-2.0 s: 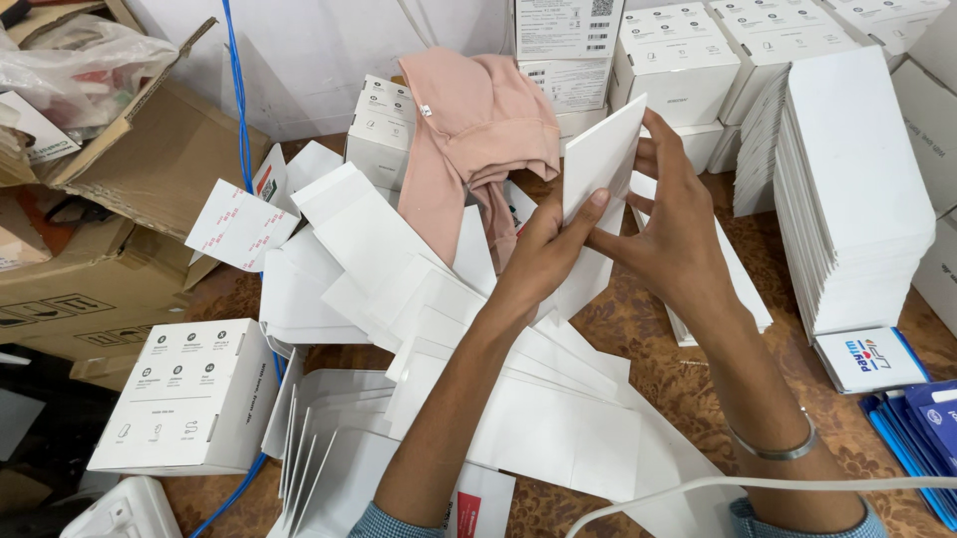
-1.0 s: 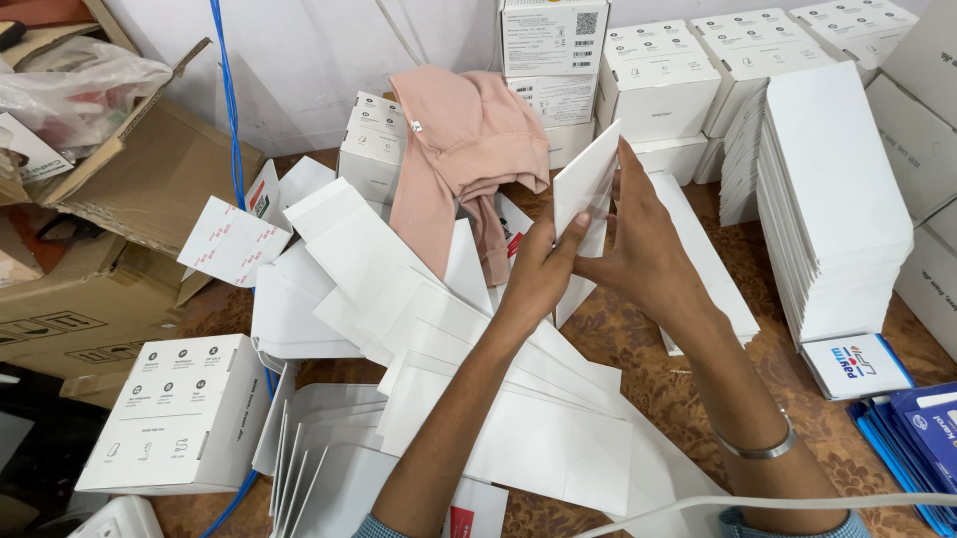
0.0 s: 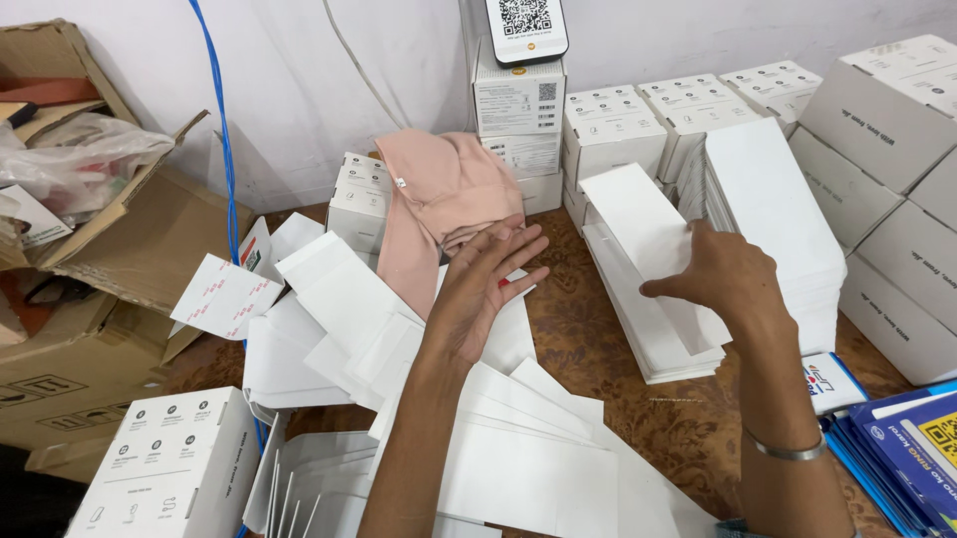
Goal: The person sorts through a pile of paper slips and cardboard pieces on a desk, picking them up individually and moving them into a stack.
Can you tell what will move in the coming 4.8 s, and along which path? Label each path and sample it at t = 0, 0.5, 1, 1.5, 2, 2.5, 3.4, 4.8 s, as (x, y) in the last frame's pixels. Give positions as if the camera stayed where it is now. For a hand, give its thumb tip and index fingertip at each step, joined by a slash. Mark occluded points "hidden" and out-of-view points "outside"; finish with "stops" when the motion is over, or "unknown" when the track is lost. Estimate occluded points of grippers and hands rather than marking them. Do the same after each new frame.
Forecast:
white paper envelope: (652, 251) (643, 289) stops
white paper envelope: (516, 475) (516, 475) (516, 475) (516, 475) (485, 453) (497, 390) (545, 297) (562, 273)
left hand: (505, 231)/(522, 222) (518, 240)/(531, 226) (518, 239)/(533, 225) (537, 255)/(539, 235) (523, 254)/(514, 227) (504, 251)/(492, 221) (497, 234)/(444, 176) (598, 322)/(529, 223)
right hand: (642, 299)/(693, 247) (630, 320)/(672, 284) (626, 325)/(663, 284) (497, 442)/(476, 355) (510, 527)/(462, 399) (522, 453)/(495, 341) (555, 359)/(540, 236) (579, 338)/(575, 308)

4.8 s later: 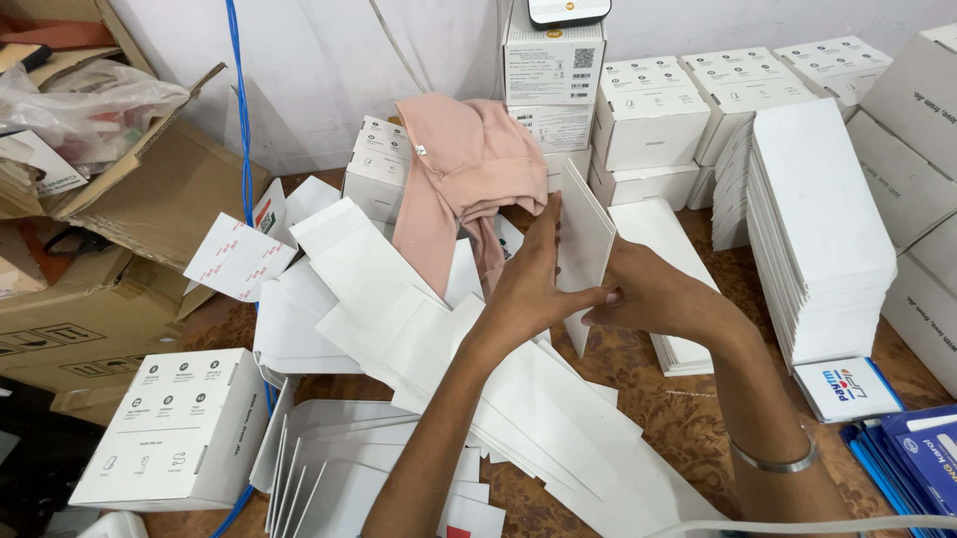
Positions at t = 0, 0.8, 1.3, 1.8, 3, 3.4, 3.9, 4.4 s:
white paper envelope: (582, 251) (569, 260) (578, 259) (671, 225) (666, 273) (661, 275) (664, 283) (658, 295)
left hand: (615, 305)/(549, 197) (574, 263)/(548, 196) (586, 257)/(560, 183) (586, 246)/(524, 188) (585, 247)/(534, 190) (567, 250)/(515, 179) (554, 268)/(511, 185) (529, 268)/(483, 185)
right hand: (593, 320)/(592, 289) (603, 349)/(566, 215) (606, 347)/(579, 213) (647, 286)/(704, 211) (646, 306)/(692, 275) (639, 306)/(693, 267) (606, 239)/(687, 179) (601, 232)/(677, 196)

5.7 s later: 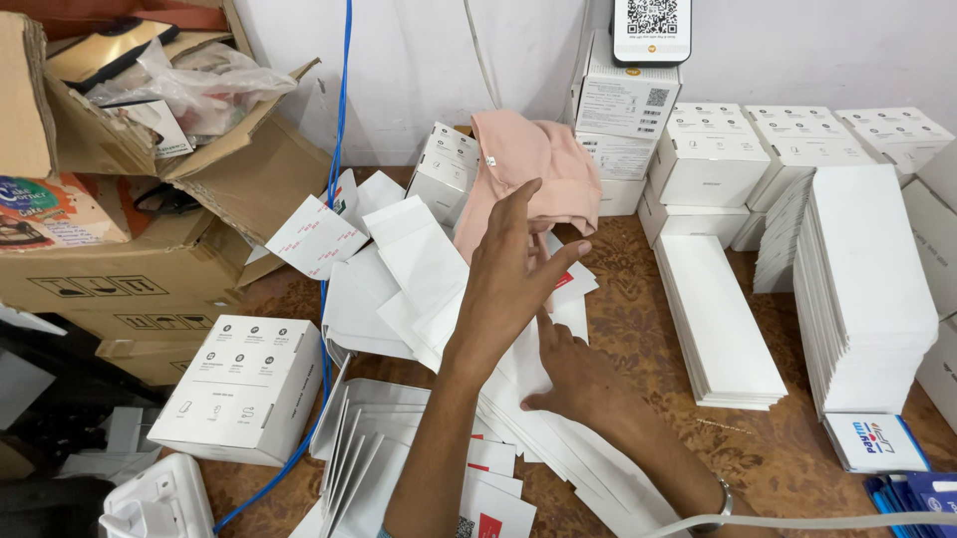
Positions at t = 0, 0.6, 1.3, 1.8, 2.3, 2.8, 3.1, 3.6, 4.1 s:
white paper envelope: (535, 359) (586, 318) (551, 248) (492, 208) (508, 212) (535, 219) (532, 214) (590, 226) (584, 248)
white paper envelope: hidden hidden hidden hidden (567, 374) (558, 364) (570, 351) (690, 330) (691, 312)
left hand: (592, 248)/(535, 182) (576, 244)/(529, 176) (602, 266)/(535, 147) (558, 229)/(468, 118) (569, 238)/(487, 124) (591, 248)/(514, 132) (583, 244)/(506, 128) (592, 259)/(502, 138) (565, 259)/(469, 150)
right hand: (527, 411)/(546, 303) (573, 351)/(598, 244) (569, 374)/(604, 257) (525, 423)/(546, 312) (570, 368)/(576, 287) (544, 406)/(552, 306) (574, 397)/(576, 290) (651, 343)/(696, 236) (665, 329)/(708, 230)

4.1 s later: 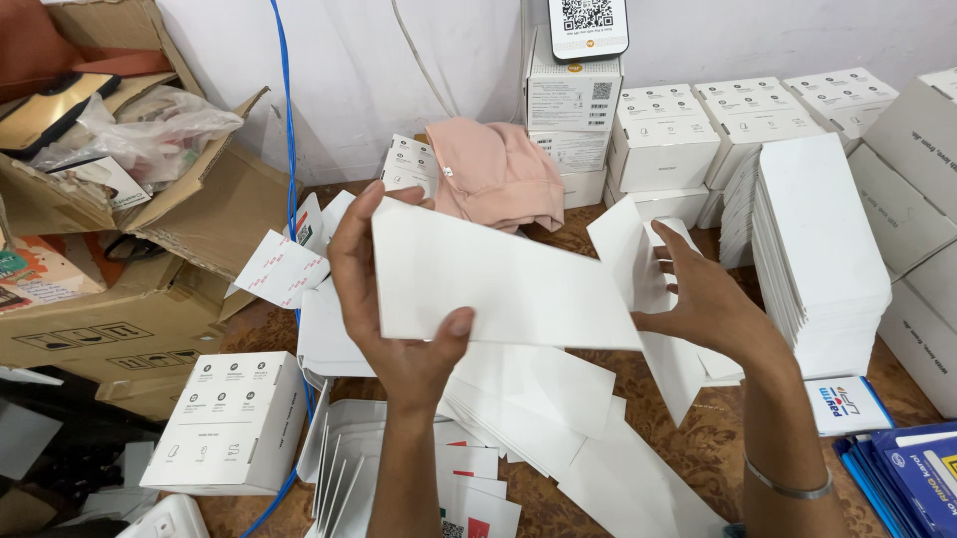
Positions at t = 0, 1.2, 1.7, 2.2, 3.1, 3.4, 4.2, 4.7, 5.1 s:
white paper envelope: (501, 284) (558, 314) (554, 297) (708, 258) (685, 296) (685, 296) (677, 294) (688, 294) (671, 291)
left hand: (480, 299)/(380, 202) (609, 368)/(568, 220) (561, 312)/(508, 188) (567, 284)/(516, 205) (572, 285)/(524, 211) (574, 286)/(526, 211) (567, 284)/(519, 210) stops
right hand: (627, 325)/(659, 222) (568, 384)/(569, 263) (581, 390)/(563, 251) (686, 301)/(742, 221) (664, 312)/(706, 272) (650, 306)/(700, 286) (647, 300)/(694, 268) (642, 288)/(696, 256) (595, 315)/(646, 245)

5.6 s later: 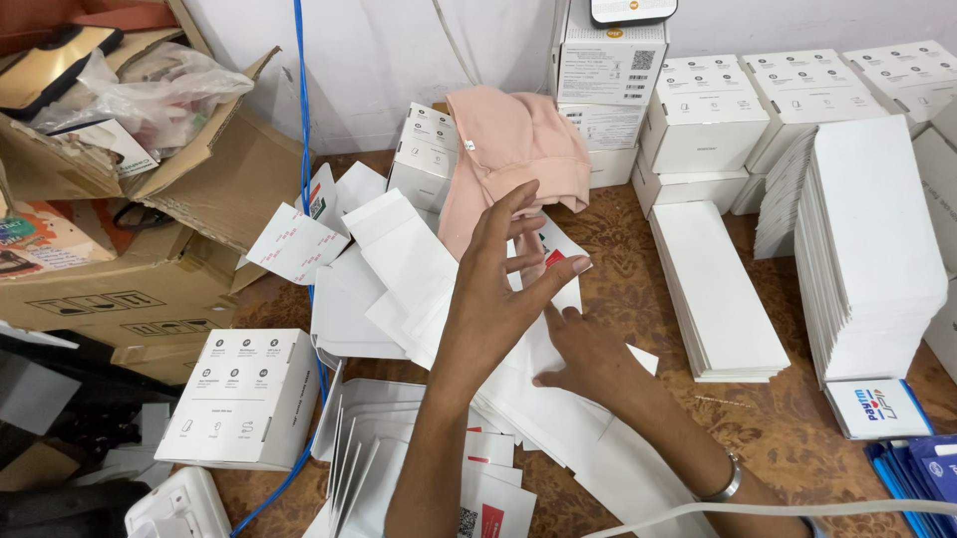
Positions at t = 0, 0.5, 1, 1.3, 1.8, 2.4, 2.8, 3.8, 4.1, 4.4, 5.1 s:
white paper envelope: (550, 351) (601, 278) (558, 284) (506, 216) (494, 207) (404, 220) (562, 234) (644, 262) (634, 270) (621, 272) (625, 272)
white paper envelope: hidden hidden hidden (542, 376) (537, 370) (608, 296) (619, 256) hidden hidden hidden hidden
left hand: (588, 264)/(536, 182) (568, 249)/(493, 159) (595, 303)/(539, 177) (579, 252)/(477, 139) (578, 253)/(470, 139) (486, 230)/(335, 169) (614, 278)/(516, 156) (676, 328)/(619, 181) (663, 331)/(635, 188) (654, 326)/(615, 186) (659, 326)/(619, 187)
right hand: (542, 388)/(558, 312) (586, 322)/(632, 227) (572, 385)/(589, 279) (541, 408)/(561, 294) (538, 412)/(540, 318) (619, 350)/(642, 238) (641, 353)/(631, 226) (646, 341)/(627, 227) (632, 350)/(611, 236) (624, 340)/(605, 241) (624, 337)/(592, 234)

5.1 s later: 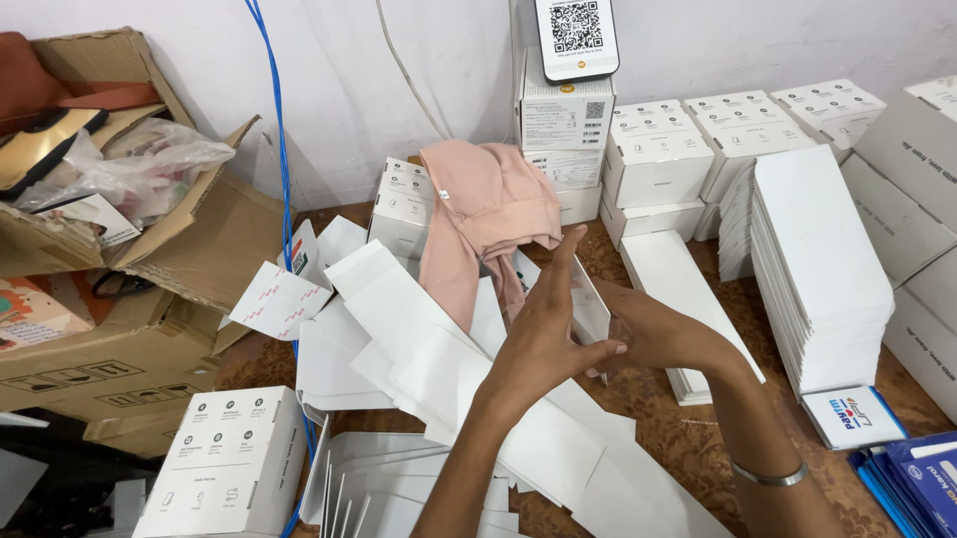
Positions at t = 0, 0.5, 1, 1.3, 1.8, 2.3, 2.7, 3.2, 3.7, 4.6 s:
white paper envelope: (589, 306) (593, 320) (677, 291) (690, 304) (675, 308) (685, 311) stops
white paper envelope: hidden hidden (504, 416) (504, 416) (504, 416) (504, 416) (487, 418) (536, 442) (564, 404) (481, 421)
left hand: (628, 355)/(577, 228) (604, 337)/(537, 219) (595, 326)/(543, 237) (599, 346)/(567, 262) (585, 343)/(558, 260) (563, 335)/(541, 259) (563, 335)/(538, 258) (631, 344)/(617, 284) (559, 387)/(549, 353) (451, 427)/(459, 410)
right hand: (600, 368)/(560, 272) (621, 391)/(580, 275) (657, 334)/(691, 248) (667, 327)/(717, 295) (648, 322)/(697, 301) (612, 324)/(638, 265) (519, 474)/(522, 365) (546, 494)/(558, 411) (574, 458)/(593, 390) (574, 459)/(577, 395)

